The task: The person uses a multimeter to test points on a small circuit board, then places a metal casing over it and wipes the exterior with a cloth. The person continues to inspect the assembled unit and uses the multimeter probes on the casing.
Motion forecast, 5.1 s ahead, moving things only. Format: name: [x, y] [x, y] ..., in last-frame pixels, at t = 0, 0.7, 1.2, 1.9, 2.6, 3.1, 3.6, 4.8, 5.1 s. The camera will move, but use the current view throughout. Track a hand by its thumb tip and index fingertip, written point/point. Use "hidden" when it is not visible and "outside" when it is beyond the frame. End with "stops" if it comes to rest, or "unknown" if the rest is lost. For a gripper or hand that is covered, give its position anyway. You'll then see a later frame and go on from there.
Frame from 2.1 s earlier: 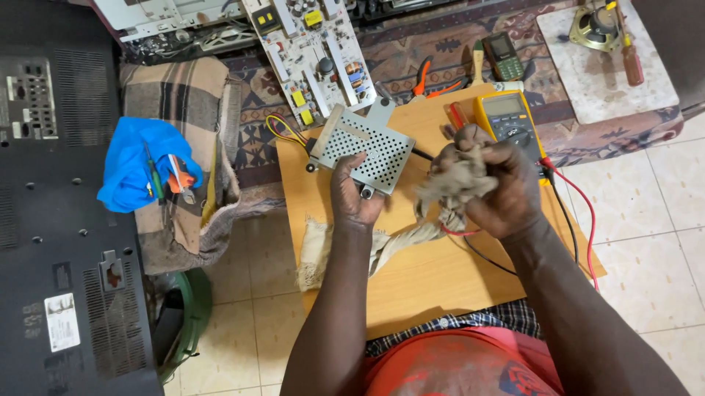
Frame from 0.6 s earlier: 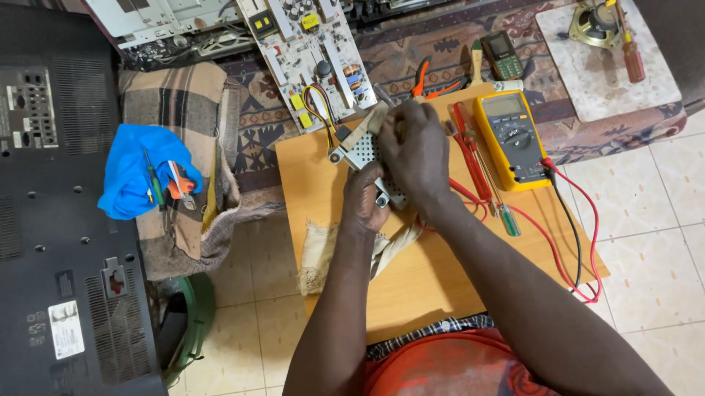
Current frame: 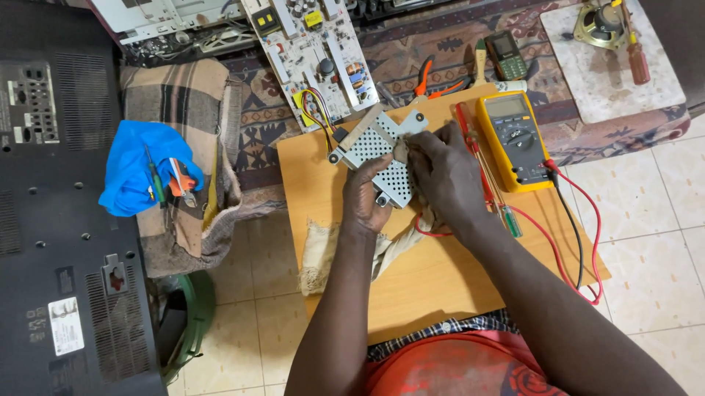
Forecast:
perforated metal casing with wires: [378, 152] [381, 151] [373, 152] [380, 156] [384, 155] [379, 153] [374, 152] [361, 149] [361, 145]
beige cloth rag: [414, 215] [403, 206] [413, 194] [431, 196] [432, 184] [439, 190] [432, 203] [406, 200] [417, 204]
left hand: [382, 166]/[380, 156] [365, 146]/[368, 147] [357, 164]/[367, 155] [369, 162]/[374, 155] [373, 157]/[378, 150] [350, 150]/[365, 141] [349, 149]/[363, 138] [321, 145]/[342, 131] [323, 143]/[344, 128]
right hand: [415, 153]/[412, 145] [408, 184]/[412, 176] [417, 144]/[428, 138] [411, 121]/[421, 112] [428, 108]/[433, 108] [462, 116]/[451, 133] [430, 176]/[428, 153] [411, 189]/[407, 174] [429, 163]/[427, 165]

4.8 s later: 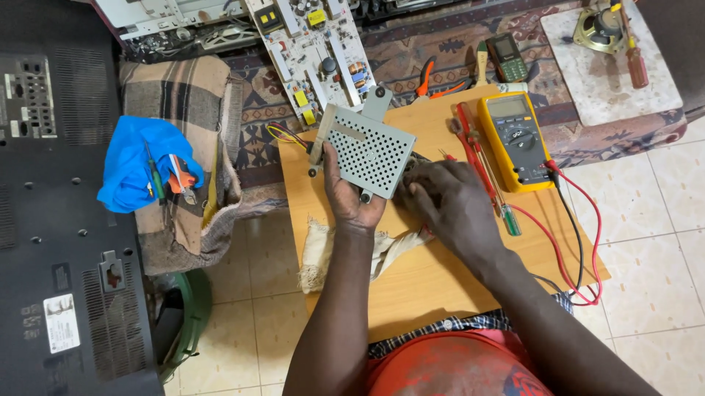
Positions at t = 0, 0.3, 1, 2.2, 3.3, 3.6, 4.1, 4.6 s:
perforated metal casing with wires: [365, 148] [365, 144] [385, 134] [390, 160] [390, 158] [391, 157] [392, 155] [396, 152]
left hand: [325, 143]/[346, 129] [327, 141]/[348, 127] [347, 150]/[367, 121] [338, 146]/[371, 133] [319, 147]/[372, 130] [318, 148]/[370, 131] [322, 148]/[372, 130] [328, 146]/[371, 130]
right hand: [415, 188]/[411, 174] [433, 162]/[431, 164] [410, 147]/[417, 120] [418, 166]/[440, 146] [420, 164]/[437, 147] [419, 162]/[435, 145] [423, 159]/[439, 143] [426, 158]/[443, 142]

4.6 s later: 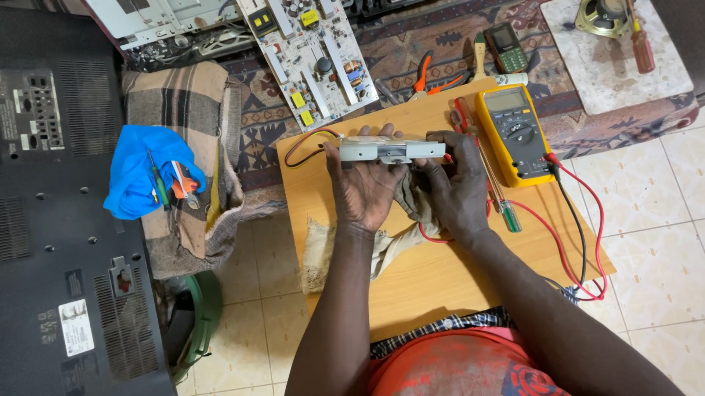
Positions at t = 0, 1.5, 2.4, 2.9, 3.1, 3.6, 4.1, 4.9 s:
perforated metal casing with wires: [391, 151] [375, 157] [371, 154] [371, 155] [368, 158] [366, 158] [366, 160] [358, 160]
left hand: [323, 147]/[366, 129] [340, 149]/[357, 136] [360, 109]/[350, 121] [361, 112]/[351, 123] [349, 118]/[345, 126] [347, 116]/[344, 123] [343, 115]/[343, 122] [334, 140]/[330, 124]
right hand: [421, 156]/[437, 138] [434, 156]/[430, 148] [408, 186]/[402, 171] [395, 207]/[400, 175] [393, 206]/[398, 179] [394, 206]/[397, 178] [393, 206]/[397, 178] [524, 135]/[528, 127]

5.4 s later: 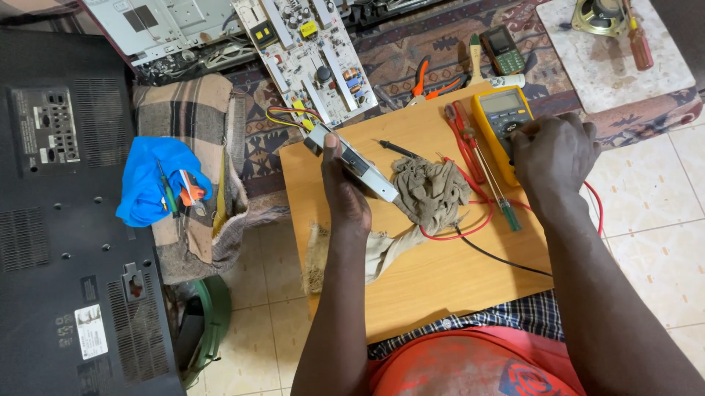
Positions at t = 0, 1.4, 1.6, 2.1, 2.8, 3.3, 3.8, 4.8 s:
left hand: [326, 149]/[329, 133] [330, 127]/[335, 137] [333, 129]/[336, 139] stops
right hand: [521, 134]/[521, 133] [394, 188]/[397, 180] [394, 189]/[397, 182] [391, 193]/[396, 182] [385, 189]/[396, 183] [389, 199]/[398, 184] [382, 189]/[399, 184] [380, 183]/[398, 187]

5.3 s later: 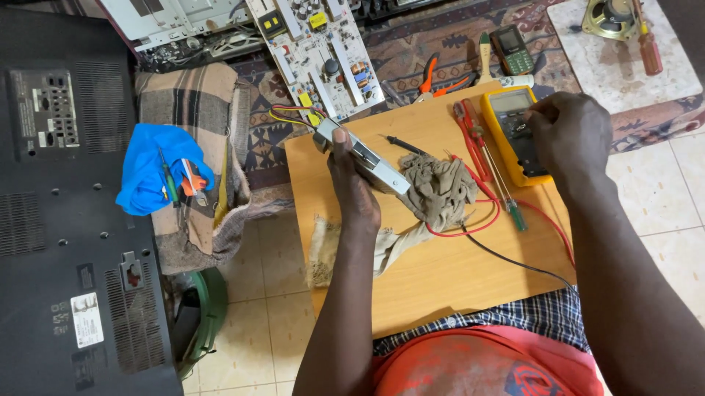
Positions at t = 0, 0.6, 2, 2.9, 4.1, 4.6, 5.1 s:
perforated metal casing with wires: [366, 161] [367, 168] [369, 166] [398, 157] [412, 157] [413, 160] [419, 158]
left hand: [340, 142]/[342, 131] [337, 161]/[353, 143] [335, 161]/[347, 133] [367, 128]/[341, 147] [384, 116]/[381, 109] [390, 120]/[381, 116] [393, 117]/[388, 109]
right hand: [530, 113]/[534, 111] [518, 119]/[528, 118] [377, 158]/[380, 149] [382, 110]/[369, 108] [409, 106]/[407, 97] [409, 108]/[406, 102] [412, 109]/[413, 102]

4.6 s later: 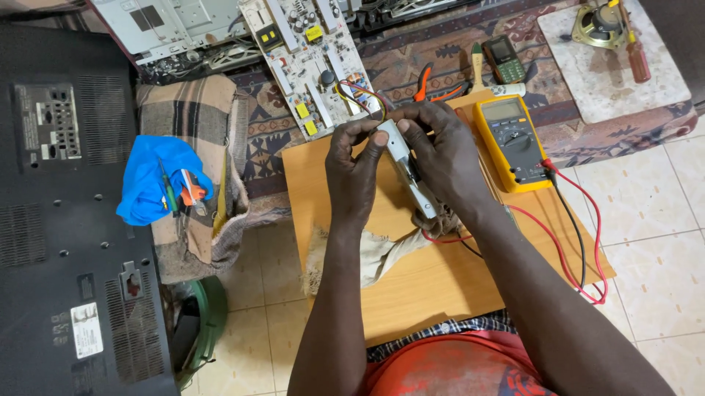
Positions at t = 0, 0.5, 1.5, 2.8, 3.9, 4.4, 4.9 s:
left hand: [383, 130]/[374, 126] [386, 128]/[381, 120] [389, 129]/[385, 124] [386, 128]/[385, 121] stops
right hand: [402, 118]/[399, 113] [404, 120]/[406, 113] [411, 136]/[415, 126] [404, 131]/[403, 124] [398, 134]/[403, 126] stops

